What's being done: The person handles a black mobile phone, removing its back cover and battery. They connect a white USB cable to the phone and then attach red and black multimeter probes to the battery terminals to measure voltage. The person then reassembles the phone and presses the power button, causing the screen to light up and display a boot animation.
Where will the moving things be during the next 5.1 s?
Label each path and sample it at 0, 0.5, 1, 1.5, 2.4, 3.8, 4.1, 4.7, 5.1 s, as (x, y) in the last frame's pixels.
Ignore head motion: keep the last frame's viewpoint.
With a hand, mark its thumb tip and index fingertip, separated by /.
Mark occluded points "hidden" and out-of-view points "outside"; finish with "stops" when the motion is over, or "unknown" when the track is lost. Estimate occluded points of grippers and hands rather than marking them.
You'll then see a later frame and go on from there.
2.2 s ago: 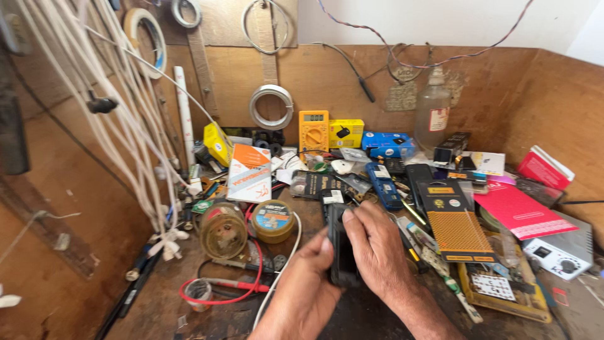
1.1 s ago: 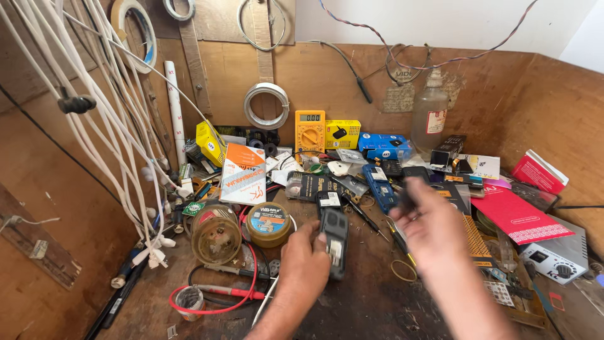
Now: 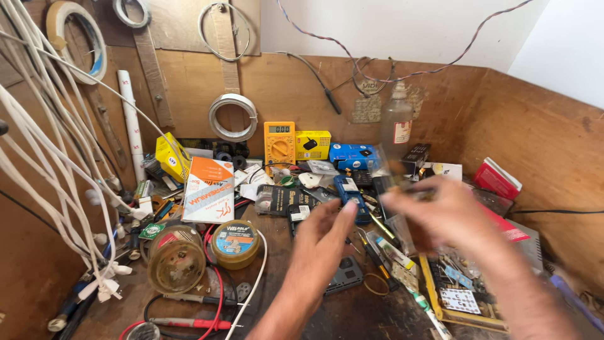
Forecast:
black phone battery: (422, 194) (457, 193) hidden hidden (381, 205) (348, 218) (336, 210) (351, 219) (357, 224)
orange and black battery card: (396, 203) (330, 227) (336, 248) (344, 227) (327, 256) stops
small clear plastic pouch: hidden (424, 206) (424, 206) (423, 208) (329, 219) (327, 223) (324, 213) (348, 207) (353, 217)
left hand: (346, 213)/(340, 205) (314, 211)/(304, 198) (324, 235)/(309, 203) (352, 227)/(345, 205) (330, 217)/(328, 218) (340, 221)/(343, 213) (326, 213)/(331, 207) (343, 218)/(343, 209) (349, 210)/(346, 196)
right hand: (390, 200)/(412, 204) (445, 200)/(450, 195) (438, 192)/(441, 188) (425, 194)/(436, 186) (385, 204)/(376, 203) (366, 209)/(361, 205) (358, 209)/(352, 209) (365, 181)/(359, 184) (362, 203)/(357, 197)

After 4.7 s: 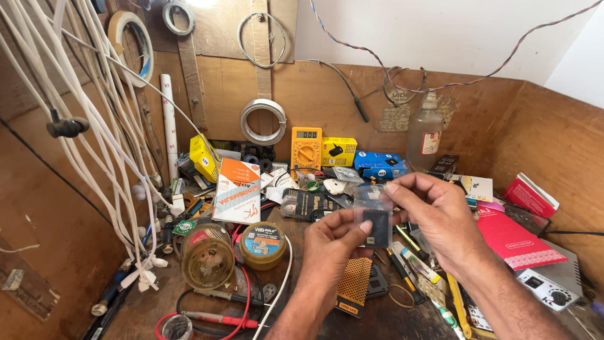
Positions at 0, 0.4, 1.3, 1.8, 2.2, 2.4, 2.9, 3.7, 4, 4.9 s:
black phone battery: (376, 228) (382, 233) (448, 218) (483, 213) (439, 213) (427, 212) (411, 213) (391, 199) (380, 183) (353, 207)
orange and black battery card: (355, 278) (355, 278) (355, 278) (355, 278) (355, 278) (355, 278) (372, 272) (361, 221) (353, 225) (349, 226)
small clear plastic pouch: (374, 215) (378, 225) (446, 216) (484, 213) (438, 213) (426, 213) (410, 213) (391, 199) (380, 183) (353, 203)
clear plastic blister tray: (442, 238) (442, 238) (442, 238) (450, 230) (441, 212) (428, 213) (411, 213) (393, 199) (381, 181) (354, 200)
left hand: (368, 225)/(368, 217) (374, 218)/(371, 204) (424, 216)/(413, 200) (438, 239)/(428, 229) (425, 217)/(423, 204) (410, 220)/(404, 204) (380, 217)/(363, 187) (335, 209)/(358, 201) (316, 181)/(361, 196) (326, 181)/(368, 202)
right hand: (393, 190)/(386, 193) (388, 211)/(382, 206) (464, 204)/(461, 200) (503, 211)/(495, 206) (463, 213)/(447, 205) (462, 199)/(436, 203) (426, 217)/(413, 212) (411, 200)/(403, 196) (397, 182)/(392, 172) (358, 194)/(355, 188)

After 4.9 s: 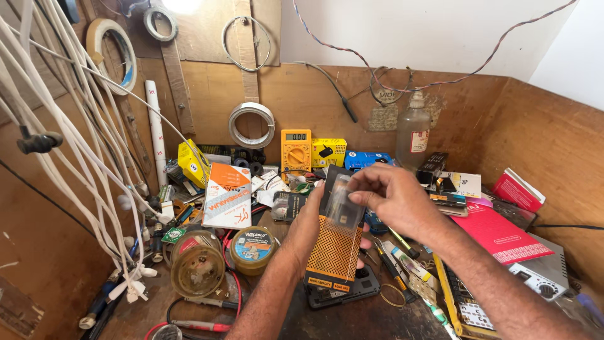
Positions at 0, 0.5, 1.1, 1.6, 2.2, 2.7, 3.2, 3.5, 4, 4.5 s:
dark grey keypad phone: (344, 293) (344, 293) (344, 293) (344, 293) (344, 293) (357, 281) (309, 190) (304, 195) (298, 189) (303, 191)
black phone battery: (344, 210) (339, 211) (335, 214) (361, 214) (487, 184) (483, 195) (479, 207) stops
orange and black battery card: (337, 232) (339, 228) (327, 206) (352, 197) (482, 173) (474, 202) stops
small clear plastic pouch: (344, 206) (339, 209) (335, 214) (361, 214) (487, 184) (483, 195) (479, 207) stops
clear plastic blister tray: (345, 203) (339, 211) (335, 217) (361, 214) (487, 184) (483, 196) (480, 209) stops
black Samsung keypad phone: (322, 230) (322, 230) (322, 230) (322, 230) (322, 230) (322, 230) (322, 230) (326, 232) (333, 226) (352, 223)
left hand: (317, 184)/(360, 203) (311, 182)/(342, 195) (286, 179)/(333, 182) (327, 178)/(357, 187) (355, 230)/(348, 214) (354, 301)/(341, 262) (314, 188)/(286, 180) (290, 181)/(309, 188) (288, 178)/(300, 180) (297, 180)/(306, 178)
right hand: (349, 196)/(346, 190) (341, 216)/(339, 200) (326, 246)/(351, 202) (350, 234)/(364, 207) (466, 195)/(503, 185) (427, 211)/(456, 192) (305, 255)/(345, 230) (312, 251)/(341, 239) (333, 236)/(344, 245) (352, 226)/(353, 239)

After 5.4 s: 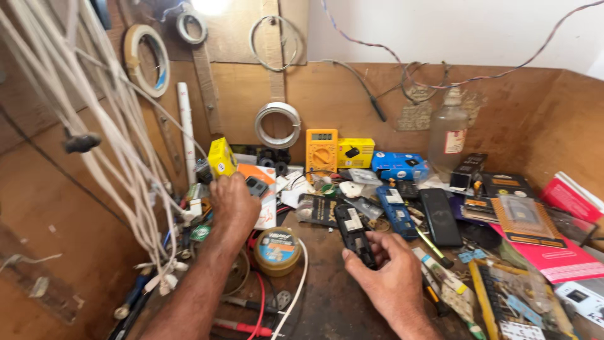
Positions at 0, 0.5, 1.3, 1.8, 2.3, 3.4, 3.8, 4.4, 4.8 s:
dark grey keypad phone: (254, 187) (244, 198) stops
black Samsung keypad phone: (355, 234) (371, 228) (337, 218) (342, 227) (346, 227) (347, 229) (348, 228) (347, 228) (353, 218)
white and yellow tool sleeve: (440, 272) (440, 272) (440, 272) (440, 272) (440, 272) (439, 263) (430, 208) (403, 236) (384, 256)
left hand: (252, 195)/(241, 182) (369, 217)/(370, 216) (319, 200)/(353, 199) (332, 211)/(342, 212) (329, 213)/(346, 204) (334, 218)/(349, 210) (320, 209)/(350, 209) (350, 225)/(346, 207) (349, 210)/(345, 192)
right hand: (347, 254)/(368, 239) (358, 245)/(383, 228) (381, 236)/(390, 232) (417, 231)/(421, 234) (433, 242)/(438, 243) (430, 244)/(440, 242) (446, 195)/(451, 199) (390, 225)/(398, 222) (387, 237)/(389, 230)

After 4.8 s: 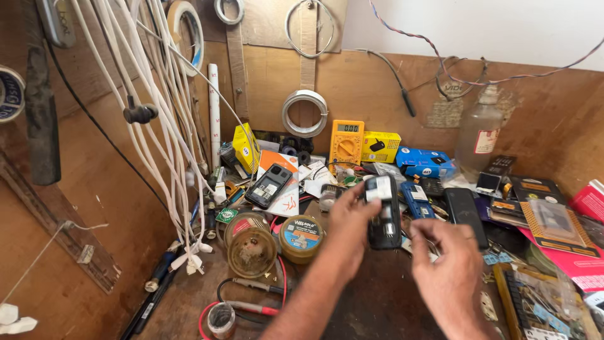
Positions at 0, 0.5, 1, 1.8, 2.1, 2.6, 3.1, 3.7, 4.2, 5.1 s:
black Samsung keypad phone: (382, 212) (329, 186) (350, 235) (362, 235) (374, 230) (369, 218) (360, 209) (362, 212) (352, 210) (353, 211)
white USB cable: (328, 223) (328, 223) (329, 308) (381, 331) (397, 324) (384, 324) (371, 333) (361, 333) stops
left hand: (377, 204)/(372, 185) (319, 172)/(327, 164) (363, 218)/(345, 198) (358, 224)/(334, 188) (364, 212)/(356, 195) (371, 215)/(355, 197) (357, 208)/(356, 198) (357, 211)/(354, 200) (355, 213)/(329, 190) (353, 215)/(327, 190)
right hand: (416, 235)/(418, 227) (332, 265)/(344, 269) (365, 248)/(364, 252) (399, 224)/(391, 226) (421, 225)/(414, 232) (411, 224)/(403, 229) (395, 226)/(386, 232) (390, 232)/(391, 223) (383, 240)/(384, 234) (383, 241)/(383, 236)

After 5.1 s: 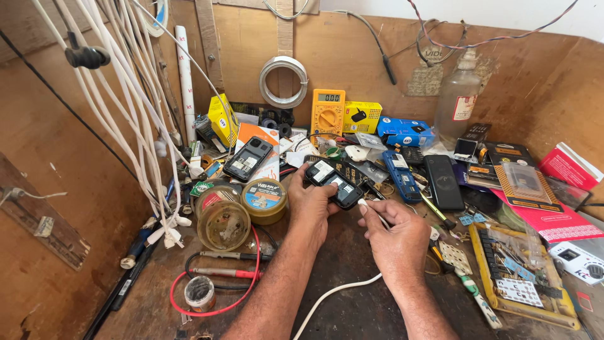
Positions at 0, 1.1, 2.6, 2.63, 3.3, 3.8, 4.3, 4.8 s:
black Samsung keypad phone: (334, 183) (333, 184) (331, 177) (331, 176) (339, 181) (334, 202) (326, 203) (326, 203)
white USB cable: (338, 288) (336, 289) (338, 292) (338, 292) (333, 295) (332, 301) (385, 273) (385, 273)
red and black multimeter probes: (231, 264) (231, 264) (231, 264) (231, 264) (231, 264) (231, 264) (220, 264) (219, 263)
small clear round jar: (199, 294) (199, 294) (199, 294) (199, 294) (199, 294) (198, 291) (197, 288) (152, 272)
left hand: (335, 187)/(309, 164) (333, 187)/(306, 165) (334, 182)/(301, 151) (333, 181)/(301, 152) (331, 181)/(313, 157) (297, 194)/(290, 187) (199, 291)/(198, 255) (159, 279)/(150, 233)
right hand: (363, 209)/(363, 204) (363, 209)/(362, 205) (363, 206)/(368, 208) (363, 206)/(368, 208) (339, 211)/(367, 193) (336, 223)/(364, 211) (236, 276)/(243, 264) (243, 278)/(251, 263)

